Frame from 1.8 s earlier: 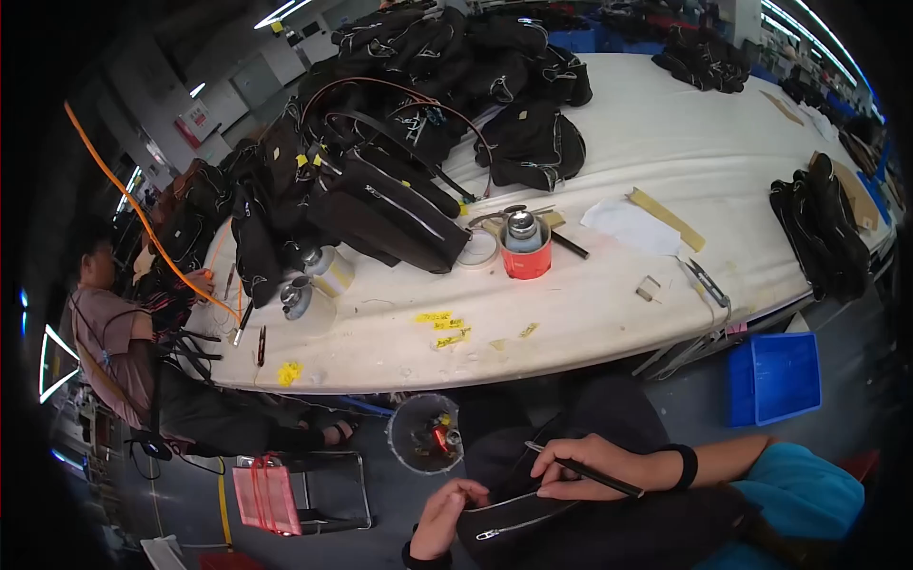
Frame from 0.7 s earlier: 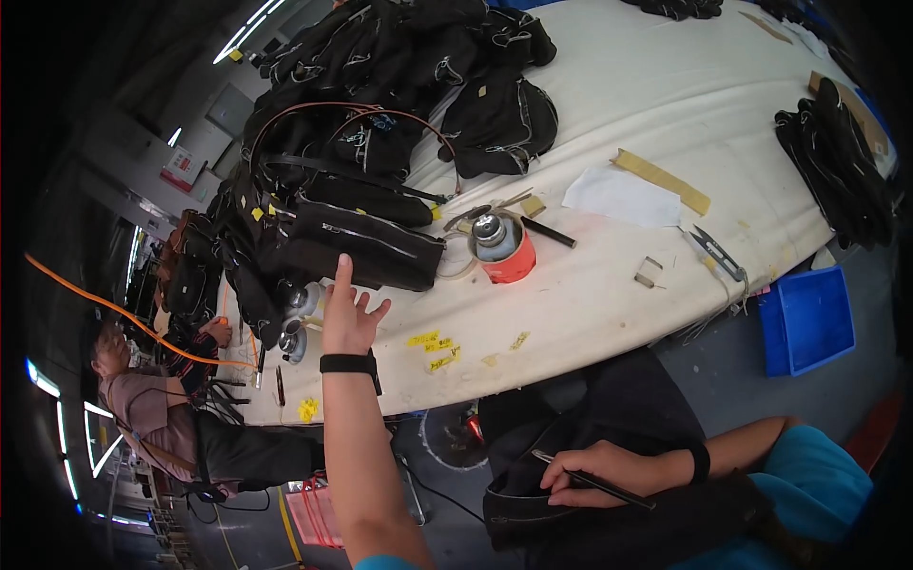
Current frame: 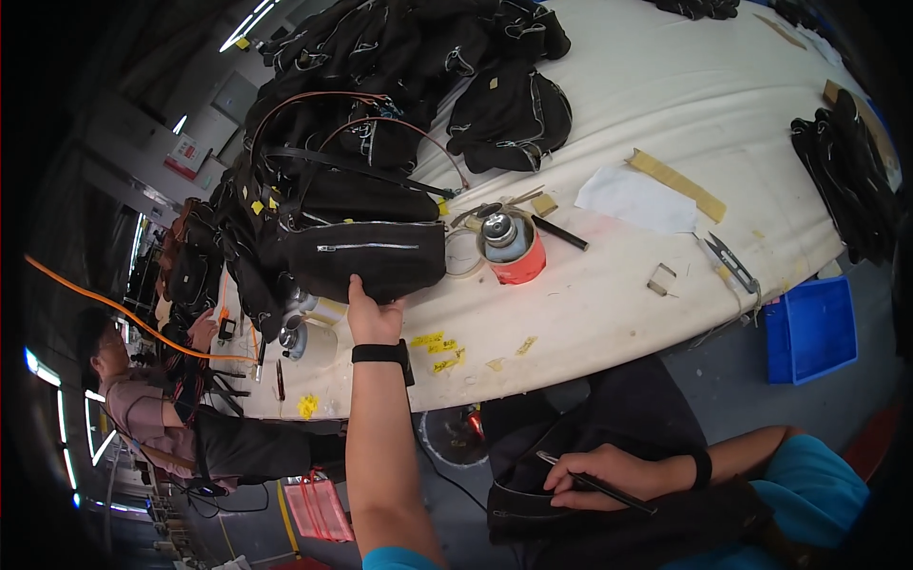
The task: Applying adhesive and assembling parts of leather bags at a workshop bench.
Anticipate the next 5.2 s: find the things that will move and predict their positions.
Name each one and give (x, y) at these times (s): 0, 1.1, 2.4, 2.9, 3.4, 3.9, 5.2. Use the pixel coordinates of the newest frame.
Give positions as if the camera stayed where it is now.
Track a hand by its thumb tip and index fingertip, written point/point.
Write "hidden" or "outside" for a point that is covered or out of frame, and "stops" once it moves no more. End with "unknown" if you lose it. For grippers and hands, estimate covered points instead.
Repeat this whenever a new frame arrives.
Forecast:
dark leather zip pouch with strap: (542, 510) (541, 494) (516, 471) (450, 523) (384, 544) (383, 531) (394, 534)
dark leather zip pouch with strap and plaid lining: (367, 259) (390, 295) (404, 294) stops
black pen-like tool with metal tip: (598, 483) (601, 475) (593, 440) (480, 474) (383, 504) (384, 499) (396, 500)
folded yellow tape piece: hidden (359, 217) (371, 255) hidden hidden hidden hidden
left hand: (355, 272)/(366, 265) (353, 335)/(378, 284) (354, 346)/(359, 330) (415, 503)/(426, 510) (358, 537)/(361, 531) (378, 544)/(361, 531) (365, 520)/(385, 515)
right hand: (560, 503)/(555, 486) (563, 495)/(557, 479) (551, 458)/(545, 445) (451, 493)/(439, 475) (379, 515)/(363, 504) (387, 510)/(374, 499) (390, 507)/(394, 488)

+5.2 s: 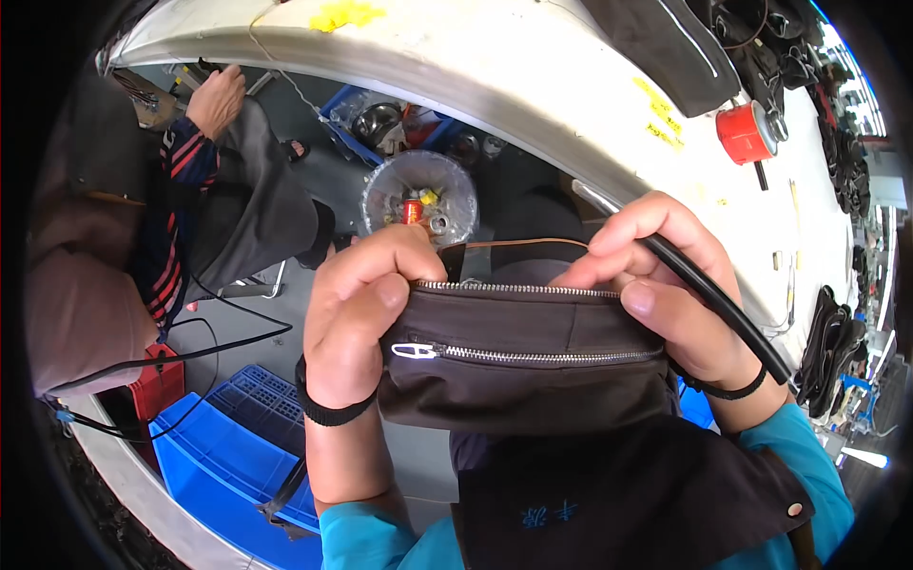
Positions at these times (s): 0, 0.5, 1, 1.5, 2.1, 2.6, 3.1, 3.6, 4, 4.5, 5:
dark leather zip pouch with strap: (521, 356) (482, 330) (456, 324) (486, 336) (495, 329) (502, 339) (495, 350) (553, 400) (615, 419) (628, 415) (640, 381)
black pen-like tool with metal tip: (688, 279) (680, 302) (642, 320) (637, 330) (632, 324) (618, 327) (623, 335) (658, 357) (672, 370) (666, 377) (688, 333)
left hand: (405, 287)/(432, 291) (374, 248)/(435, 212) (417, 260)/(416, 192) (451, 314)/(439, 217) (467, 304)/(454, 218) (448, 269)/(453, 235) (421, 309)/(445, 260) (477, 388)/(489, 327) (590, 415)/(586, 388) (606, 398)/(605, 395) (573, 377)/(570, 373)
right hand: (627, 288)/(599, 242) (615, 306)/(601, 263) (571, 327)/(552, 287) (560, 333)/(542, 294) (556, 321)/(540, 278) (550, 323)/(533, 281) (557, 338)/(550, 292) (616, 374)/(603, 334) (646, 387)/(651, 355) (661, 390)/(662, 366) (696, 323)/(705, 298)

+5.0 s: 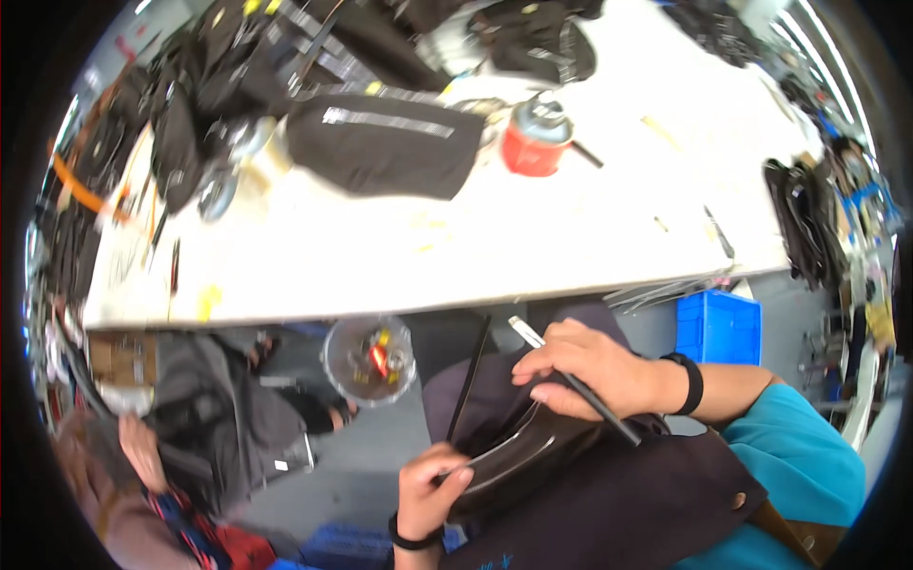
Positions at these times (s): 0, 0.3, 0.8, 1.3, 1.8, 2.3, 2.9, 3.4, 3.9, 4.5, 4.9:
dark leather zip pouch with strap: (516, 459) (523, 452) (531, 455) (517, 443) (512, 424) (512, 419) (522, 418) (531, 422) (537, 420) (569, 407) (569, 439)
black pen-like tool with metal tip: (575, 380) (645, 246) (626, 223) (622, 210) stops
yellow tape strip: hidden (457, 81) (457, 81) (457, 81) (447, 89) (462, 86) (509, 75) (539, 102) (571, 171) (628, 376) (606, 442)
left hand: (472, 469)/(470, 466) (474, 460)/(474, 457) (481, 470)/(482, 467) (473, 461)/(475, 461) (464, 445)/(468, 442) (468, 435)/(472, 436) (476, 442)/(480, 439) (486, 446)/(488, 444) (491, 448)/(493, 446) (546, 431)/(546, 425) (544, 446)/(561, 439)
right hand: (544, 390)/(532, 371) (643, 233)/(633, 213) (616, 189)/(593, 169) (495, 80)/(490, 84) (449, 100)/(462, 99) (467, 93)/(469, 94) (509, 74)/(505, 79) (547, 110)/(546, 105) (560, 105)/(566, 106) (651, 392)/(649, 390) (637, 435)/(628, 446)

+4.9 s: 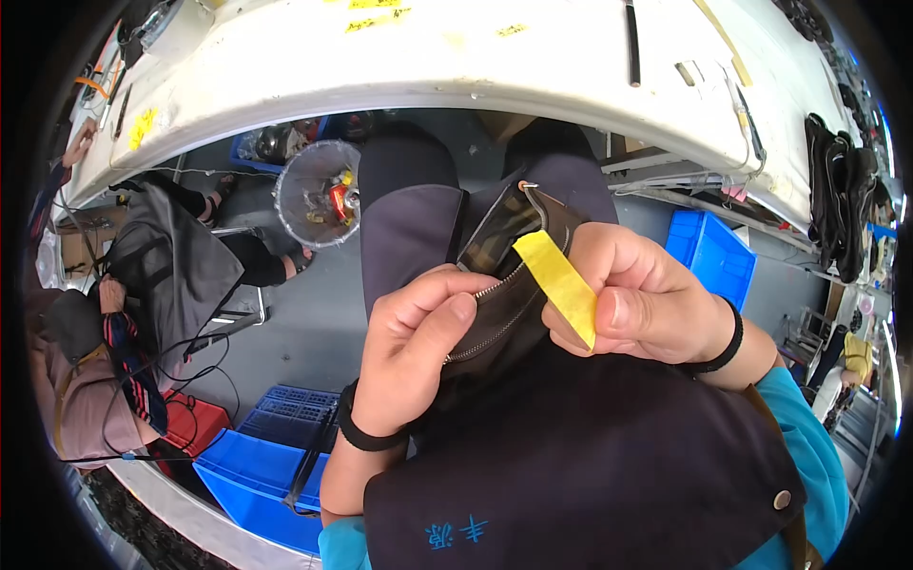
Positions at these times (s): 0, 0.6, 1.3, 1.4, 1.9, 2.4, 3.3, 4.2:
dark leather zip pouch with strap: (506, 292) (512, 271) (516, 292) (511, 322) (512, 307) (727, 283) (798, 84) (799, 83)
yellow tape strip: (558, 286) (496, 305) (510, 317) (513, 329) (553, 347) (876, 286) hidden hidden
left hand: (466, 294)/(495, 290) (468, 289)/(494, 309) (492, 287)/(509, 290) (490, 291)/(509, 274) (459, 283)/(471, 245) (461, 231)/(467, 199) (379, 241)/(394, 223) (320, 277)/(333, 260)
right hand: (616, 297)/(597, 316) (536, 320)/(538, 336) (530, 311)/(550, 281) (531, 327)/(523, 296) (546, 364)/(563, 342) (855, 297)/(839, 274) (827, 80)/(821, 79) outside

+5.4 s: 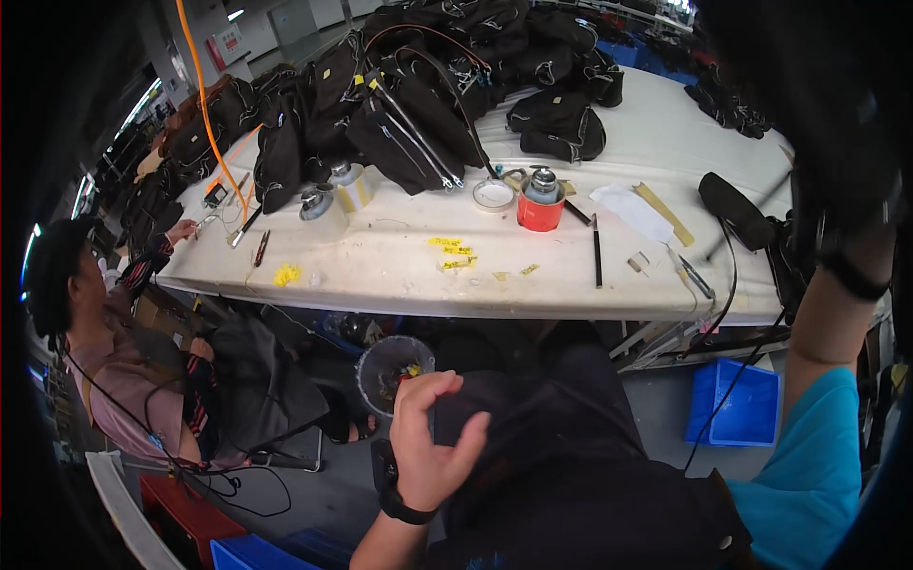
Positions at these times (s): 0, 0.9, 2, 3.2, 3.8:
dark leather zip pouch with strap and plaid lining: (835, 107) (511, 478) (483, 386) (526, 471) (534, 476)
folded yellow tape piece: hidden (530, 430) (531, 383) (507, 426) (526, 429)
left hand: (483, 414)/(447, 382) (429, 477)/(428, 451) (541, 473)/(520, 416) (490, 445)/(506, 438) (473, 476)/(498, 443)
right hand: (783, 55)/(757, 5) (574, 457)/(573, 412) (551, 392)/(546, 395) (545, 429)/(544, 425) (567, 416)/(558, 423)

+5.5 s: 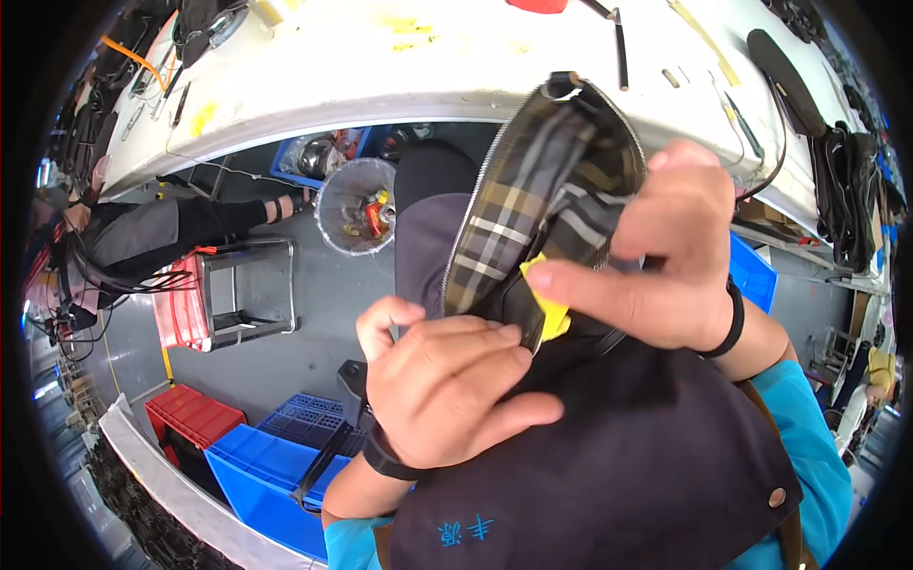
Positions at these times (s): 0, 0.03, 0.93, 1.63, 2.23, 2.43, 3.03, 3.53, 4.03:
dark leather zip pouch with strap and plaid lining: (545, 221) (538, 218) (476, 268) (523, 330) (480, 305) (472, 299) (441, 300) (462, 300) (458, 295)
folded yellow tape piece: (549, 302) (553, 293) (432, 199) (484, 301) (323, 199) (333, 200) (322, 213) hidden hidden
left hand: (533, 379)/(501, 379) (528, 380)/(496, 369) (431, 233)/(417, 211) (465, 313)/(472, 307) (325, 204)/(313, 205) (329, 202)/(325, 203) (319, 202)/(313, 212) (328, 198)/(326, 188) (329, 198)/(324, 200)
right hand: (565, 281)/(559, 295) (564, 270)/(560, 279) (514, 255)/(487, 211) (496, 296)/(491, 297) (515, 265)/(502, 267) (510, 265)/(495, 270) (507, 294)/(495, 285) (547, 375)/(530, 382) (546, 355)/(531, 359)

